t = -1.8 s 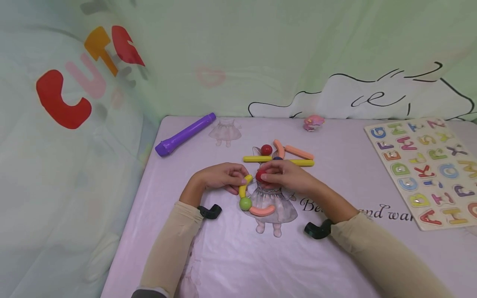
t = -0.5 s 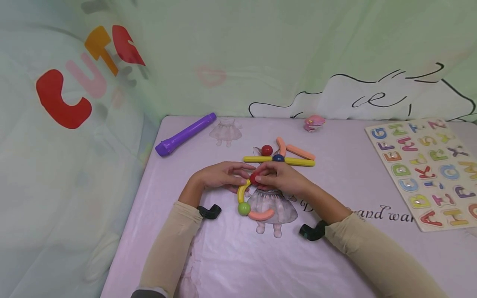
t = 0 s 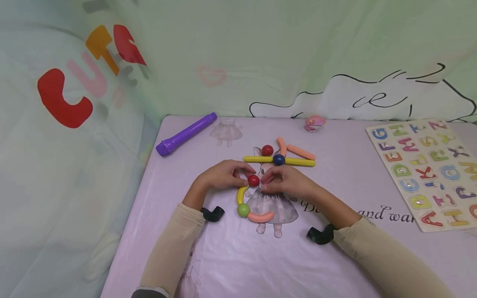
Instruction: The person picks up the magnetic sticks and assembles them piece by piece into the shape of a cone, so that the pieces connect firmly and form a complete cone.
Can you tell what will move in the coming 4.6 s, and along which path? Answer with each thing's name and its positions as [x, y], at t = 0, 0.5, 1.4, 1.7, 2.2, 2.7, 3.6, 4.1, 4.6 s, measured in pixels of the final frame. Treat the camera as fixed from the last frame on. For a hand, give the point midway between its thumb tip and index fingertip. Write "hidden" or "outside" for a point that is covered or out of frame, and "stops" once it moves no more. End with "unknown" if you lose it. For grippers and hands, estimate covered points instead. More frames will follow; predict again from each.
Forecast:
curved yellow magnetic stick: [240, 195] [240, 195] [247, 197] [250, 200] [253, 203] stops
green magnetic ball: [243, 210] [243, 210] [261, 209] [266, 209] [270, 210] stops
curved peach magnetic stick: [260, 219] [260, 218] [278, 201] [280, 196] stops
left hand: [262, 179] [262, 180] [260, 181] [259, 183] [260, 187] [261, 178] [292, 140] [294, 140] [294, 144]
right hand: [272, 185] [277, 218] [290, 194] [289, 188] stops

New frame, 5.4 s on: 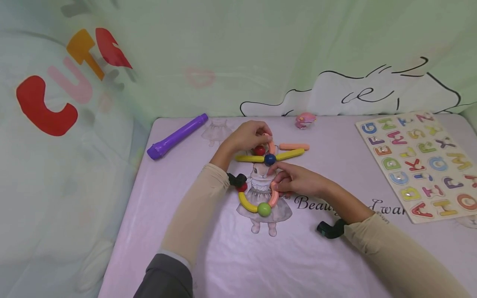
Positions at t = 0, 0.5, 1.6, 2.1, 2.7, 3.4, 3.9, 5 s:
red magnetic ball: [242, 186] [242, 186] [242, 186] [242, 186] [242, 186] [242, 186] [242, 186] [237, 195]
curved peach magnetic stick: [271, 143] [268, 142] [251, 142] [235, 154] [236, 165] [242, 166] [244, 169] [244, 178]
red magnetic ball: [259, 151] [259, 151] [264, 148] [281, 137] stops
left hand: [282, 138] [282, 142] [267, 142] [255, 155] [254, 162] [260, 162] [264, 164] [261, 178]
right hand: [282, 181] [281, 172] [281, 171] [282, 172] [279, 179] stops

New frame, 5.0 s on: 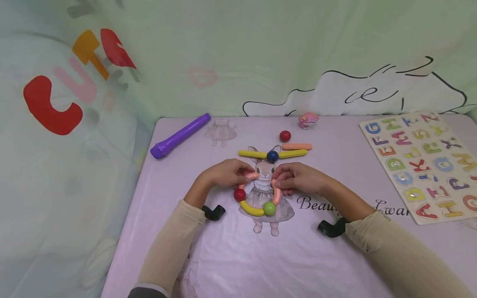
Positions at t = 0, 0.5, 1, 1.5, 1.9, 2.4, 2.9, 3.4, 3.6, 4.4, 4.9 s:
curved yellow magnetic stick: [250, 210] [261, 212] stops
green magnetic ball: [270, 209] [278, 204] stops
red magnetic ball: [285, 136] [285, 136] [285, 136] [285, 136] [285, 136] [285, 136] [285, 136] [281, 131] [277, 123] stops
right hand: [283, 182] [283, 177] [283, 177] [283, 179] [283, 179] [284, 177] [289, 158] [295, 134] [295, 130] [280, 124] [281, 126]

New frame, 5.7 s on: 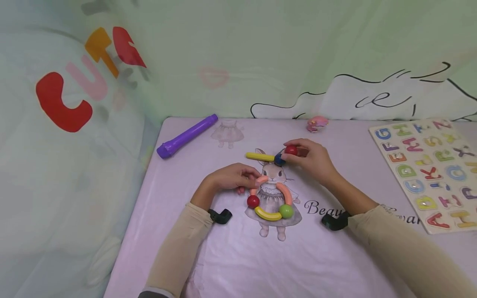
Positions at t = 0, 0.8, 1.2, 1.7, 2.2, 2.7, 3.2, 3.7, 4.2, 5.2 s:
red magnetic ball: [291, 151] [282, 170] [275, 175] [272, 177] stops
right hand: [294, 151] [289, 171] [284, 176] [283, 179] [292, 187] [293, 184] [290, 180] [291, 182] stops

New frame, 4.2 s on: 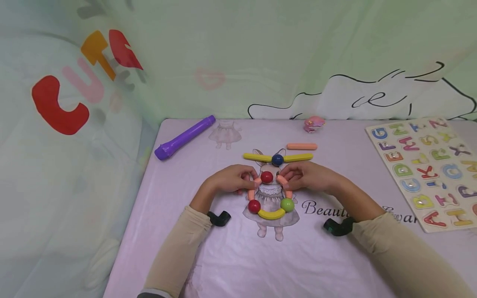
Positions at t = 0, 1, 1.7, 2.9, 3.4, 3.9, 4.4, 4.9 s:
right hand: [292, 182] [290, 183] [290, 183] [291, 183] [292, 178] [308, 146] stops

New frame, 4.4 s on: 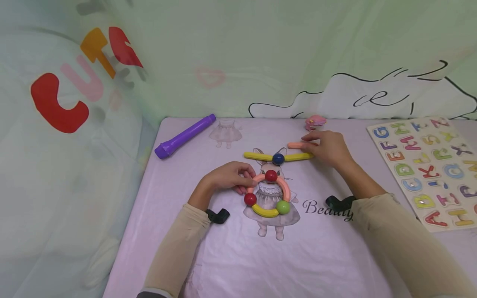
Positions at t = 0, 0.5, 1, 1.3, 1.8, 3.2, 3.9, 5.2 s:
straight peach magnetic stick: [302, 146] [302, 147] [308, 136] [303, 139] [289, 147] [273, 164] stops
right hand: [311, 144] [312, 146] [318, 137] [314, 140] [299, 149] [280, 168] [282, 174] [284, 175]

